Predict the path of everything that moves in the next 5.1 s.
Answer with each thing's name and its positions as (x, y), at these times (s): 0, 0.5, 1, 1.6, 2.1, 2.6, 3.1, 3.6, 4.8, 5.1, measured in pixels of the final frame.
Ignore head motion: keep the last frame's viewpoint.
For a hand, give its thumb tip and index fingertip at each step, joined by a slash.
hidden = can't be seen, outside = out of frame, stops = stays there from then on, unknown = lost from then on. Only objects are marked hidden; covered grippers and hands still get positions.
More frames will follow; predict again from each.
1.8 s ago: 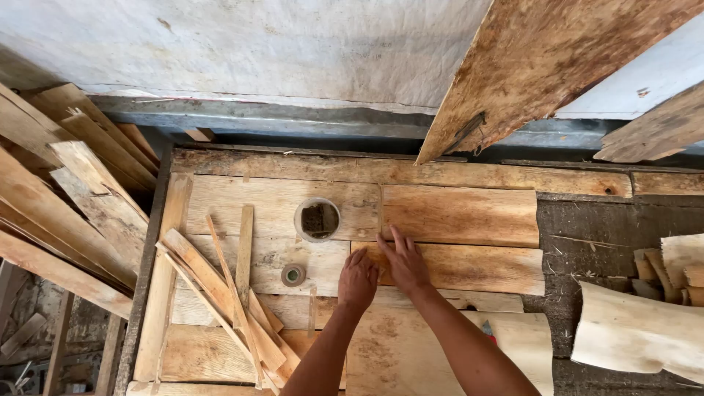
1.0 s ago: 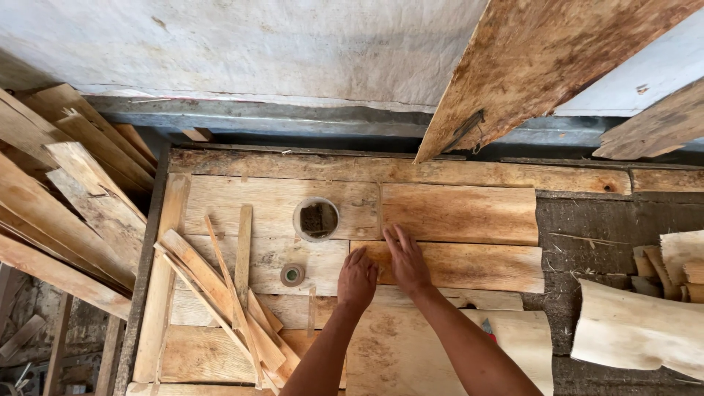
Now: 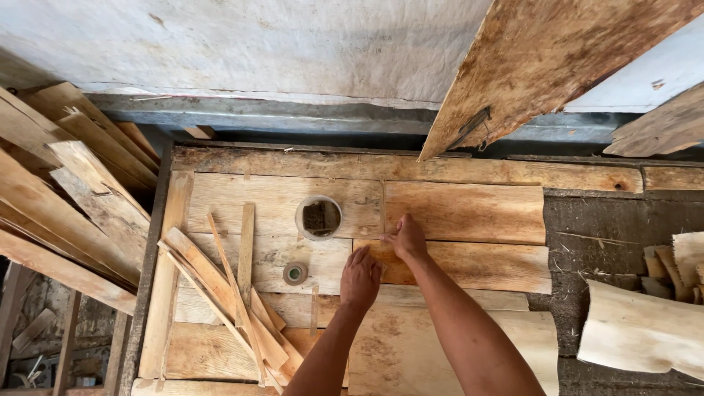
strip of brown paper tape: hidden hidden hidden hidden hidden hidden (346, 249) (336, 280) (370, 318) (362, 287)
left hand: (377, 263)/(372, 257) (378, 262)/(375, 260) (379, 262)/(374, 258) (379, 260)/(374, 254) (378, 266)/(375, 262) (380, 262)/(378, 261) (347, 252)/(350, 258) (332, 279)/(336, 285) (363, 335)/(364, 337) (348, 309)/(354, 312)
right hand: (383, 233)/(400, 227) (384, 234)/(399, 225) (403, 211)/(393, 220) (405, 207)/(400, 214) (384, 236)/(401, 221) (383, 237)/(401, 222) (387, 238)/(401, 228) (409, 256)/(408, 257) (380, 310)/(386, 314) (380, 266)/(386, 265)

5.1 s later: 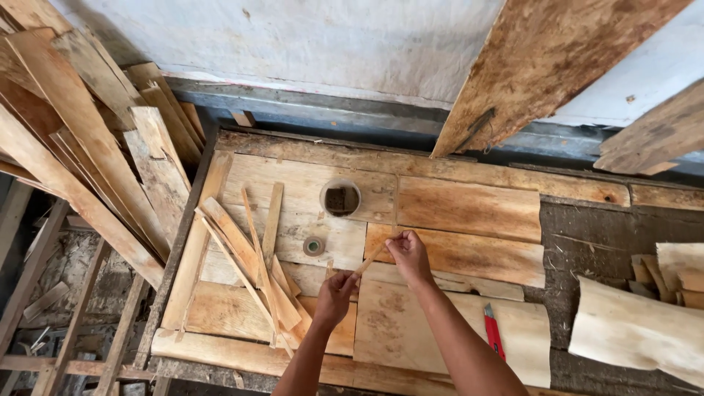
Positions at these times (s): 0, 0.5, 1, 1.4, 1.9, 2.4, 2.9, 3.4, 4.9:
strip of brown paper tape: (371, 257) (367, 205) (352, 194) (348, 193) (348, 196) (348, 208) (351, 228) (356, 236) (376, 255)
left hand: (356, 275)/(360, 280) (345, 225)/(348, 237) (343, 208)/(346, 224) (341, 207)/(347, 223) (343, 210)/(347, 223) (344, 228)/(346, 244) (351, 256)/(347, 271) (363, 270)/(357, 282) (371, 290)/(364, 303)
right hand: (388, 240)/(393, 241) (376, 190)/(385, 181) (365, 170)/(373, 159) (344, 204)/(363, 195) (344, 205)/(361, 195) (343, 201)/(362, 198) (345, 202)/(363, 197) (347, 196)/(366, 195) (382, 209)/(383, 211)

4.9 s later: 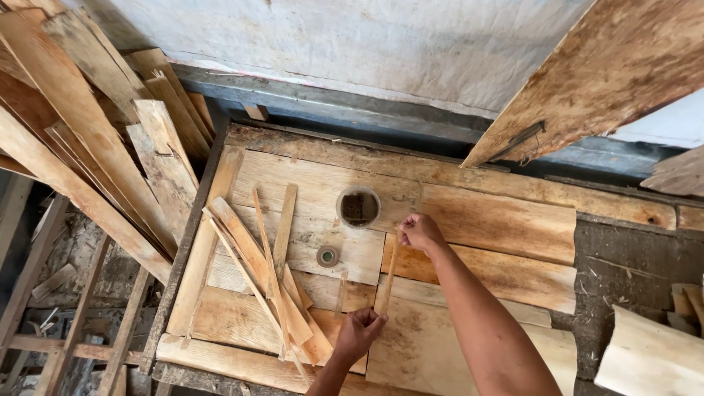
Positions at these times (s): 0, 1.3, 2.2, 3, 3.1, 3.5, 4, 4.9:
left hand: (385, 316)/(377, 330) (376, 317)/(371, 329) (375, 272)/(370, 271) (370, 261)/(376, 235) stops
right hand: (400, 225)/(401, 228) (387, 230)/(394, 230) (391, 228)/(401, 227) (391, 252)/(396, 228) (391, 251)/(394, 230) (394, 255)/(388, 234) (395, 255)/(388, 235) (392, 225)/(403, 230)

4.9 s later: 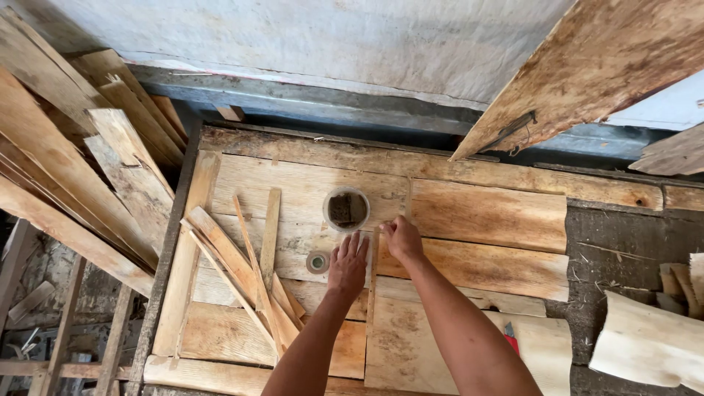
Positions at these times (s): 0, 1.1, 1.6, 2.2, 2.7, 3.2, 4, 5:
left hand: (362, 263)/(365, 237) (363, 261)/(364, 235) (360, 264)/(366, 235) (357, 265)/(378, 237) (358, 265)/(378, 238) (358, 265)/(378, 234) (356, 270)/(377, 241) (366, 267)/(378, 245)
right hand: (380, 224)/(392, 228) (373, 236)/(394, 228) (377, 233)/(394, 229) (389, 224)/(393, 227) (386, 234)/(395, 246) (374, 232)/(400, 243) (372, 233)/(396, 243) (374, 254)/(395, 246)

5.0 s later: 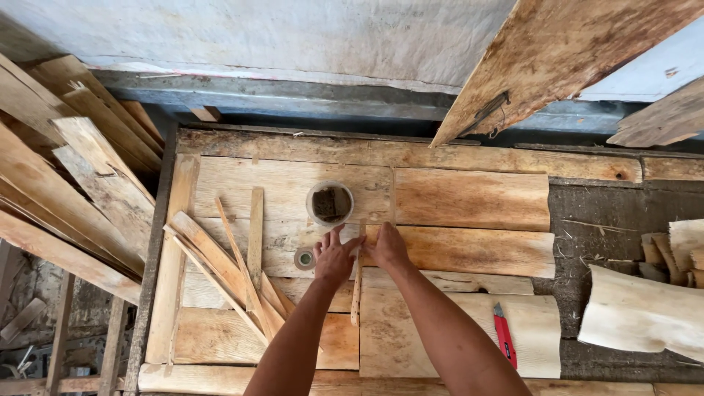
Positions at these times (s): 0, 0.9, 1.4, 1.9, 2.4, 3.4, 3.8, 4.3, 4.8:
left hand: (353, 259)/(363, 237) (361, 247)/(363, 238) (364, 251)/(363, 236) (365, 260)/(364, 237) (365, 271)/(364, 236) (359, 258)/(363, 234) stops

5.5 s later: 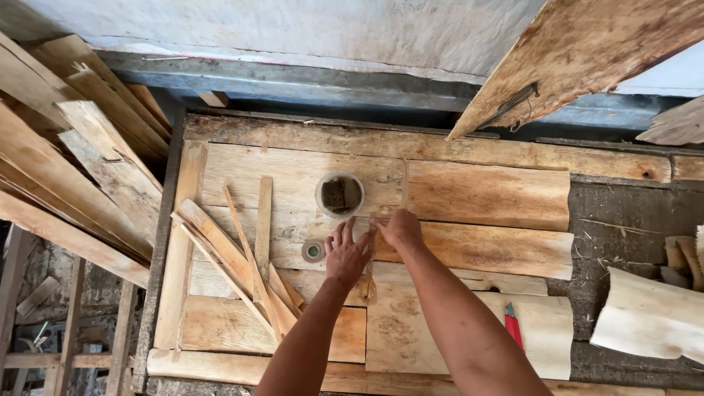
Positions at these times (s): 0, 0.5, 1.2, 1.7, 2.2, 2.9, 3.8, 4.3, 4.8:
left hand: (372, 255)/(373, 231) (372, 255)/(371, 231) (371, 261)/(370, 229) (370, 253)/(365, 240) (373, 299)/(367, 298) (370, 277)/(368, 287) (366, 266)/(364, 271) stops
right hand: (368, 222)/(395, 226) (379, 226)/(390, 232) (374, 238)/(392, 232) (379, 250)/(387, 243) (384, 281)/(388, 270) (387, 294)/(389, 277) stops

